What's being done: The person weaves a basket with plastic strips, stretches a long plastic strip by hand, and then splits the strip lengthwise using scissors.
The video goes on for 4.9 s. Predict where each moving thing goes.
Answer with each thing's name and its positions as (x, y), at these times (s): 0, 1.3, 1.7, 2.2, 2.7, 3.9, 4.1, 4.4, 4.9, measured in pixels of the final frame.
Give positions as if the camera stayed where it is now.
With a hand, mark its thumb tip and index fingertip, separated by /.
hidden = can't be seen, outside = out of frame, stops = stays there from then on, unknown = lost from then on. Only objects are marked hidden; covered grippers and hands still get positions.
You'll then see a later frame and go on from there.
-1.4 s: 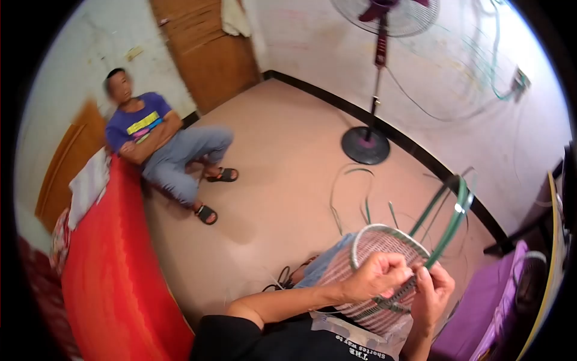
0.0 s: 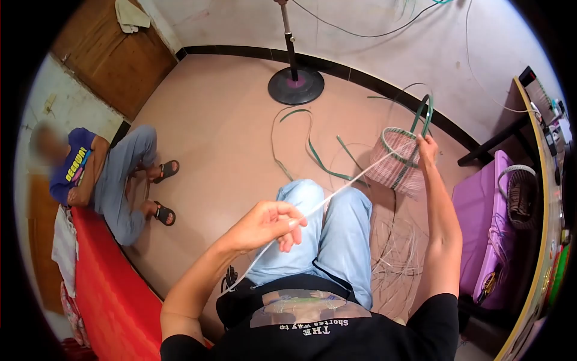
pink woven basket with green handle: (399, 159) (391, 173) stops
long white plastic strip: (317, 207) (374, 220) (380, 224) (378, 219) (381, 241) (368, 233) (357, 224) (340, 214) (360, 247)
left hand: (300, 222)/(304, 227) (370, 155)/(370, 152) (359, 157)/(364, 164) (368, 165)/(372, 169) (381, 214)/(388, 215) (368, 217)/(369, 222) (344, 176)/(347, 189) (290, 128)/(297, 139) (353, 226)/(361, 235)
right hand: (418, 134)/(417, 138) (379, 262)/(371, 262) (387, 254)/(379, 254) (386, 255)/(378, 257) (385, 252)/(378, 252) (372, 243)/(364, 243) (370, 255)/(363, 256) (377, 276)/(372, 278) (370, 255)/(363, 256)

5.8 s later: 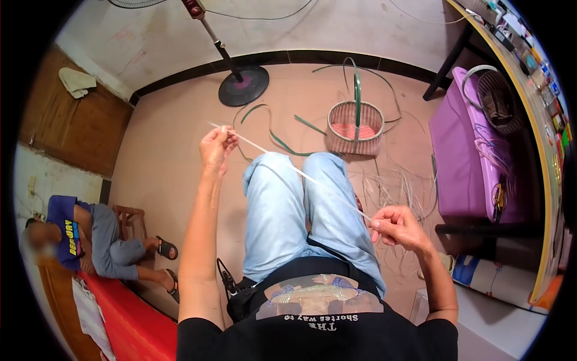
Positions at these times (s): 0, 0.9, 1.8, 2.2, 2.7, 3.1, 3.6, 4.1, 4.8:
long white plastic strip: (299, 172) (291, 189) (283, 189) (307, 172) (339, 182) (362, 181) (337, 139) (316, 138) (300, 161)
gold-handled scissors: (499, 200) (499, 200) (499, 200) (499, 200) (499, 200) (499, 200) (500, 193) (471, 177) (370, 186)
left hand: (224, 126)/(230, 129) (169, 149)/(172, 149) (159, 164)/(160, 163) (163, 159)/(165, 158) (336, 175)/(335, 185) (366, 177)/(363, 182) (338, 144)/(332, 133) (337, 180)/(329, 139) (325, 208)/(326, 186)
right hand: (374, 223)/(372, 227) (390, 222)/(389, 227) (406, 216)/(407, 220) (416, 206)/(413, 209) (379, 201)/(375, 187) (416, 202)/(414, 194) (498, 191)/(501, 197) (458, 175)/(462, 175) (337, 213)/(353, 203)

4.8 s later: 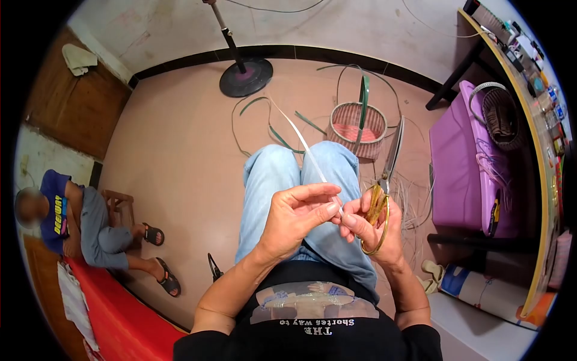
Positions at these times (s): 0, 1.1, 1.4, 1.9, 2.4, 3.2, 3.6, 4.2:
long white plastic strip: (311, 158) (300, 171) (302, 171) (302, 173) (303, 173) (302, 171) (300, 167) (295, 165)
gold-handled scissors: (382, 191) (352, 248) (354, 246) (355, 245) stops
left hand: (334, 211)/(336, 187) (323, 215)/(318, 180) (326, 216)/(322, 182) (326, 214)/(323, 181) (328, 215)/(324, 182) (329, 218)/(325, 183) (314, 184)/(293, 161) (312, 182)/(316, 194)
right hand: (347, 216)/(363, 207) (343, 270)/(361, 266) (344, 268)/(363, 265) (345, 266)/(364, 263) (344, 266)/(367, 262) (345, 266)/(368, 267) stops

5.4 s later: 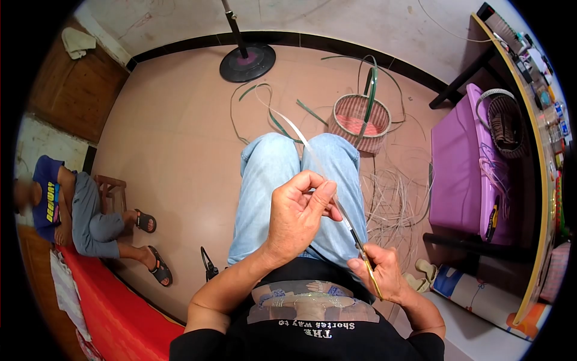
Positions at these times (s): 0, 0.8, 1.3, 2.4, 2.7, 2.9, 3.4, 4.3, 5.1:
long white plastic strip: (315, 160) (317, 158) (314, 159) (321, 162) (322, 161) (323, 161) (321, 158) (330, 164) (333, 167)
left hand: (333, 184)/(334, 194) (333, 184)/(332, 192) (324, 174)/(327, 182) (331, 177)/(334, 187) (333, 178)/(335, 188) (334, 178)/(336, 188) (327, 173)/(333, 181) (336, 183)/(341, 190) (340, 184)/(344, 190)

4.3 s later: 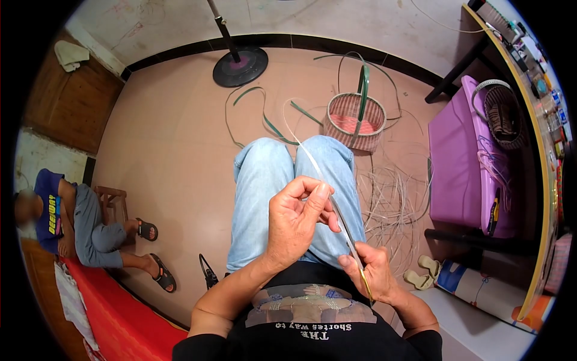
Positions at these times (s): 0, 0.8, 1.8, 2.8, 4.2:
long white plastic strip: (317, 169) (321, 172) (324, 174) (328, 178) (333, 184)

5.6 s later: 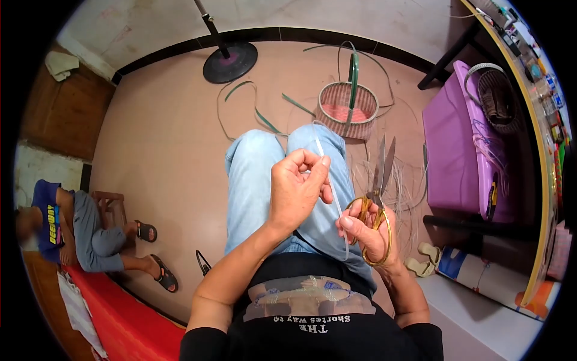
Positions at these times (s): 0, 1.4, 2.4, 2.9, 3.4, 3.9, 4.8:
long white plastic strip: (331, 183) (301, 140) (343, 193) (332, 180) (329, 178) (330, 178) (332, 183)
gold-handled scissors: (375, 198) (385, 239) (382, 186) (354, 234) stops
left hand: (328, 159)/(325, 169) (293, 119)/(296, 125) (336, 173)/(340, 179) (325, 164)/(328, 168) (327, 168)/(327, 170) (329, 169)/(328, 173) (330, 173)/(330, 176)
right hand: (345, 219)/(351, 216) (366, 263)/(375, 257) (351, 202)/(360, 204) (342, 240)/(347, 250) (341, 240)/(353, 254) (340, 240)/(355, 254) (339, 240)/(358, 252)

